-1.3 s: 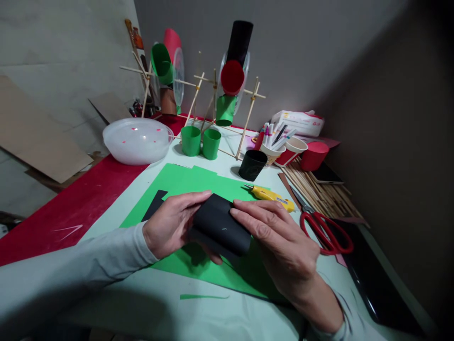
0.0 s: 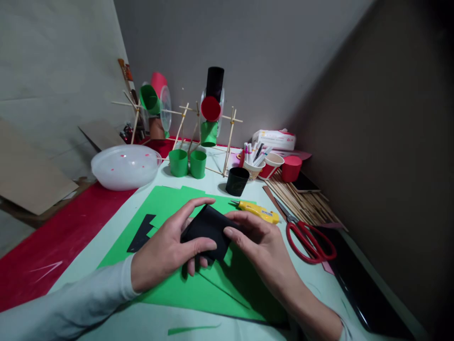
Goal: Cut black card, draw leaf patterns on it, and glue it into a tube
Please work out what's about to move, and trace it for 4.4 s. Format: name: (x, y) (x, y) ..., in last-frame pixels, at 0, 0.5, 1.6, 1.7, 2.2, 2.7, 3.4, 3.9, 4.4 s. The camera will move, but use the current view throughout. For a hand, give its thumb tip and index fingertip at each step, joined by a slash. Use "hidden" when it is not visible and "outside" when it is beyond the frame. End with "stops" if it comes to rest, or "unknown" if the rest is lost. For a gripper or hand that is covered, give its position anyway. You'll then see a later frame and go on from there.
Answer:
black card sheet: (209, 232) (215, 222) (227, 225) (231, 224) (232, 223) (237, 223) (225, 221) (227, 221) (227, 226)
left hand: (219, 235)/(211, 202) (210, 224)/(199, 208) (220, 243)/(219, 211) (219, 245)/(222, 205) (206, 239)/(219, 215) (206, 235)/(216, 226) (200, 230)/(204, 224) (204, 231)/(207, 226) (198, 225)/(205, 221)
right hand: (223, 228)/(221, 220) (222, 232)/(225, 226) (230, 222)/(231, 206) (232, 221)/(233, 205) (236, 221)/(240, 205) (236, 234)/(248, 213) (272, 209)/(266, 210) (243, 214)/(244, 222) (243, 213)/(241, 217)

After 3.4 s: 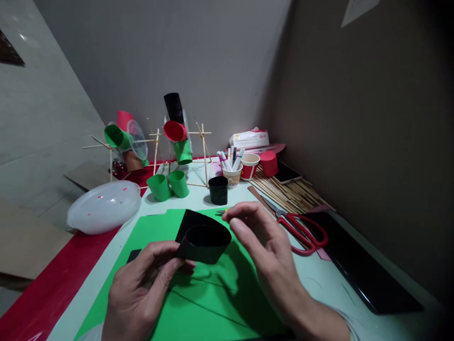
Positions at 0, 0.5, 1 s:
right hand: (236, 217)/(232, 219) (213, 228)/(219, 236) (214, 227)/(218, 230)

